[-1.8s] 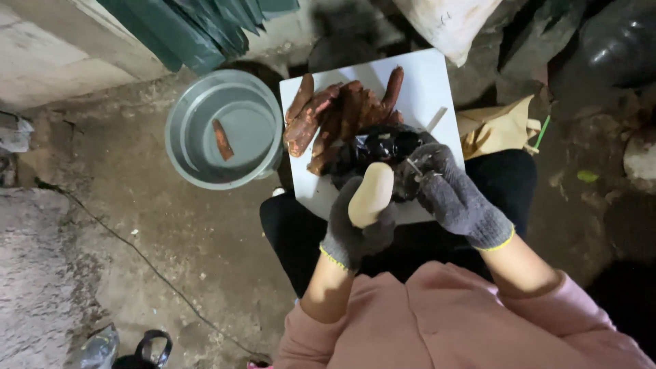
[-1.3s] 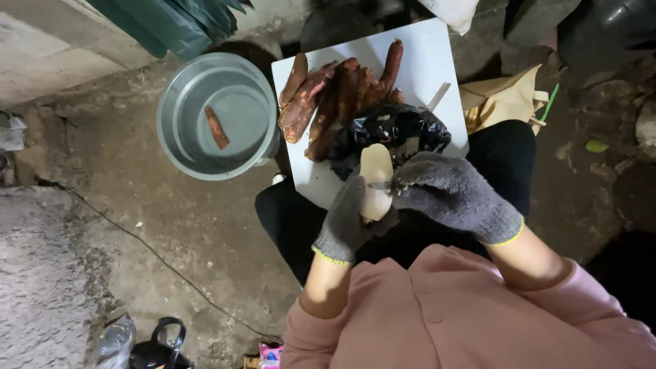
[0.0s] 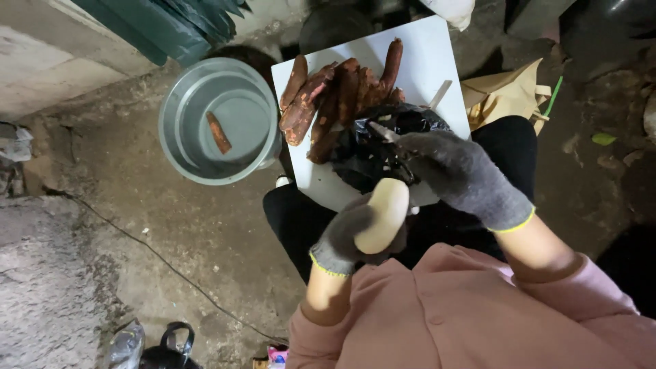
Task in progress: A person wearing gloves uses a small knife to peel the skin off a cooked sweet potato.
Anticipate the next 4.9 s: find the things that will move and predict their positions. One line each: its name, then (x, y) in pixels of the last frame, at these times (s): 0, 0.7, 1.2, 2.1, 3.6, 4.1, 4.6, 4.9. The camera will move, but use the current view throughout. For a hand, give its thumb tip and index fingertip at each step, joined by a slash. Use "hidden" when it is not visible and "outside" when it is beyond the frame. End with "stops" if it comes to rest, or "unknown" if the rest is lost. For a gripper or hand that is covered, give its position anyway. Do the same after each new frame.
pale peeled sweet potato: (383, 216) (368, 180) (360, 180) (380, 175) (360, 163) (358, 161) stops
small knife with pink handle: (394, 138) (395, 170) (415, 165) (420, 146) (375, 159) (374, 160) (372, 159) (369, 155)
left hand: (353, 198)/(397, 213) (346, 172)/(374, 169) (381, 199)/(368, 171) (404, 191)/(382, 163) (371, 155)/(357, 154) (371, 164)/(355, 156) stops
right hand: (403, 167)/(397, 146) (418, 188)/(400, 161) (404, 180)/(404, 154) (409, 157)/(403, 144) (383, 168)/(376, 160) (379, 161)/(382, 169) (376, 158)/(386, 175) (374, 155)/(388, 175)

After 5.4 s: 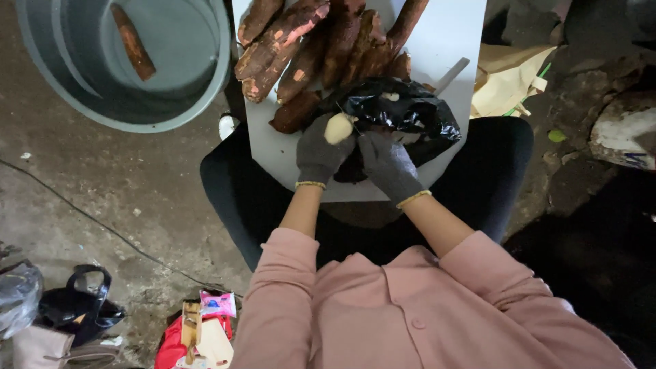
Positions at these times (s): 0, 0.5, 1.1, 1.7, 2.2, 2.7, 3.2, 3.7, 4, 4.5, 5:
pale peeled sweet potato: (338, 128) (338, 129) (343, 136) (344, 140) (352, 136) (361, 136) (360, 137) (362, 140) (354, 156) (362, 155) (365, 157)
small knife with pink handle: (357, 130) (353, 123) (352, 124) (350, 123) (362, 124) (371, 126) (371, 115) (373, 128) (364, 137) (370, 145) (375, 183)
left hand: (351, 134)/(337, 119) (348, 130)/(335, 117) (345, 140)/(343, 121) (347, 147)/(340, 123) (358, 143)/(349, 128) (370, 145)/(367, 127) (375, 146)/(372, 129) (380, 157)/(378, 135) (390, 150)/(380, 154) (378, 166)/(369, 150) (371, 181)/(371, 150)
right hand: (359, 131)/(371, 155) (356, 135)/(356, 144) (353, 139)/(352, 120) (354, 135)/(351, 145) (358, 138)/(361, 127) (380, 145)/(368, 116) (373, 134)/(370, 113) (374, 139)/(364, 119) (371, 146)/(361, 127) (374, 156)/(375, 134) (375, 185)/(372, 166)

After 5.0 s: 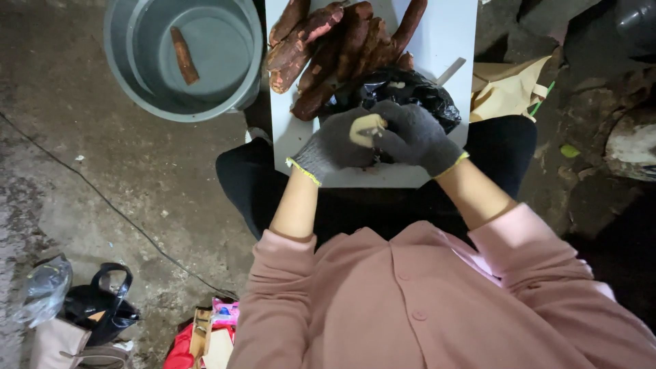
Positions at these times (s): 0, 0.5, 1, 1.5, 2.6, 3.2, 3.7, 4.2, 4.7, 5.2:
pale peeled sweet potato: (366, 130) (363, 137) (368, 130) (367, 122) (344, 119) (354, 114) (360, 115) (351, 124) (345, 119) (353, 121)
small knife with pink handle: (373, 131) (376, 140) (382, 129) (377, 107) (365, 117) (374, 113) (380, 116) (374, 121) stops
left hand: (372, 151)/(371, 124) (365, 161)/(372, 136) (367, 157)/(372, 127) (369, 148)/(371, 120) (363, 135)/(350, 116) (365, 128)/(351, 107) (369, 122)/(346, 110) (355, 129)/(346, 116) (356, 133)/(345, 108) (361, 133)/(349, 108)
right hand: (373, 130)/(371, 119) (380, 142)/(367, 117) (380, 133)/(364, 111) (383, 116)/(372, 101) (359, 131)/(359, 127) (371, 121)/(376, 118) (372, 127)/(376, 147) (365, 127)/(370, 134) (371, 117)/(372, 121) (371, 119)/(372, 123)

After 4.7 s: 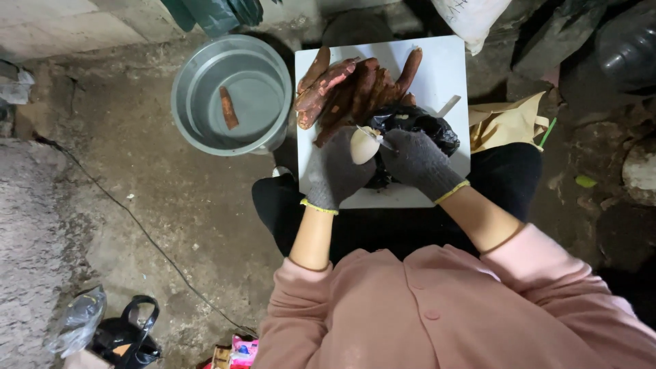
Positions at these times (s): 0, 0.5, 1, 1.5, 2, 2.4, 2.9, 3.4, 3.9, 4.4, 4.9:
pale peeled sweet potato: (364, 145) (371, 148) (355, 150) (372, 155) (374, 156) (374, 162) (366, 153) (373, 156) (367, 160) (368, 163) (366, 171)
small knife with pink handle: (385, 145) (389, 147) (384, 155) (396, 161) (386, 147) (386, 152) (409, 162) (388, 158) (388, 162) (387, 162) (384, 168)
left hand: (374, 156)/(364, 135) (378, 158)/(367, 137) (363, 157)/(357, 138) (381, 163)/(369, 141) (382, 173)/(370, 144) (385, 171)/(374, 146) (377, 163)/(364, 143) (381, 173)/(368, 147) (379, 167)/(366, 147) (386, 176)/(369, 151) (385, 191)/(372, 161)
right hand: (386, 145)/(387, 150) (386, 148)/(388, 153) (380, 167)/(392, 176) (395, 182)/(394, 176) (396, 161)/(388, 174) (394, 160)/(388, 167) (415, 171)/(404, 166) (398, 162)/(392, 180) (402, 172)/(391, 182) (395, 168)/(388, 174) (395, 169)/(379, 172)

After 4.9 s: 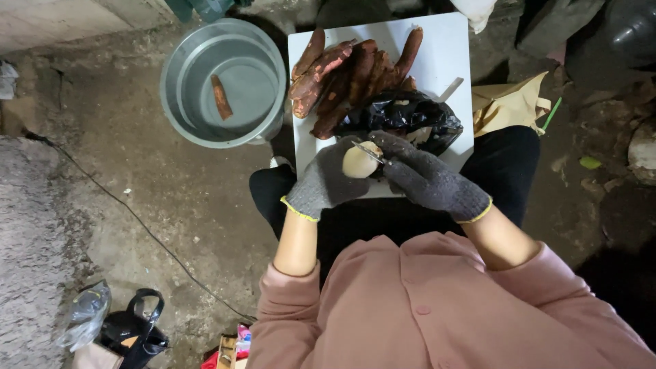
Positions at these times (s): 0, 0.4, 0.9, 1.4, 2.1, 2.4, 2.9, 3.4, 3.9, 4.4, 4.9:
pale peeled sweet potato: (361, 161) (362, 160) (357, 150) (365, 159) (371, 164) (366, 153) (362, 156) (364, 152) (369, 161) (370, 181) (368, 184)
small knife with pink handle: (377, 158) (375, 150) (363, 135) (378, 156) (387, 154) (377, 144) (363, 143) (412, 138) (387, 148) (386, 181) (383, 177)
left hand: (381, 181)/(367, 150) (382, 184)/(368, 154) (377, 161)/(356, 149) (385, 171)/(365, 149) (381, 177)/(371, 143) (378, 155)/(367, 137) (380, 152)/(359, 140) (381, 158)/(363, 135) (398, 183)/(377, 147) (376, 216)/(381, 188) (378, 212)/(382, 193)
right hand: (389, 159)/(373, 162) (385, 164)/(381, 165) (382, 161)/(375, 130) (391, 160)/(372, 138) (390, 158)/(371, 151) (381, 152)/(369, 145) (370, 154)/(367, 125) (416, 108)/(390, 110) (391, 147)/(376, 127) (395, 185)/(381, 173) (392, 177)/(380, 174)

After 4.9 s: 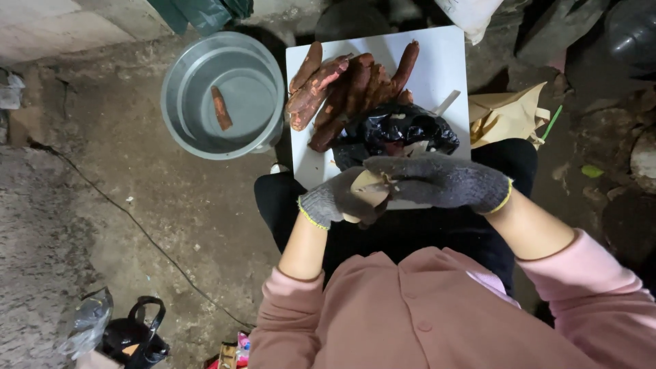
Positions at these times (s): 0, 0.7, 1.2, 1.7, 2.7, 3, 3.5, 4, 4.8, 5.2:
pale peeled sweet potato: (368, 192) (367, 159) (374, 165) (372, 172) (362, 156) (366, 184) (369, 184) (372, 171) (370, 166) (379, 174)
small knife with pink handle: (383, 187) (380, 142) (419, 130) (388, 169) (372, 141) (387, 180) (386, 177) (382, 151) (407, 144) (400, 174)
left hand: (378, 219)/(382, 201) (393, 175)/(380, 147) (394, 191)/(384, 149) (384, 202)/(381, 156) (385, 169)/(364, 143) (372, 200)/(384, 171) (386, 204)/(387, 166) (397, 182)/(390, 161) (380, 172)/(380, 141) (397, 192)/(390, 154)
right hand: (393, 187)/(380, 183) (377, 147)/(374, 167) (422, 130)/(406, 113) (399, 176)/(381, 163) (385, 164)/(373, 143) (393, 181)/(376, 164) (397, 186)/(380, 170) (386, 167)/(393, 180) (419, 154)/(415, 160) (408, 178)/(397, 167)

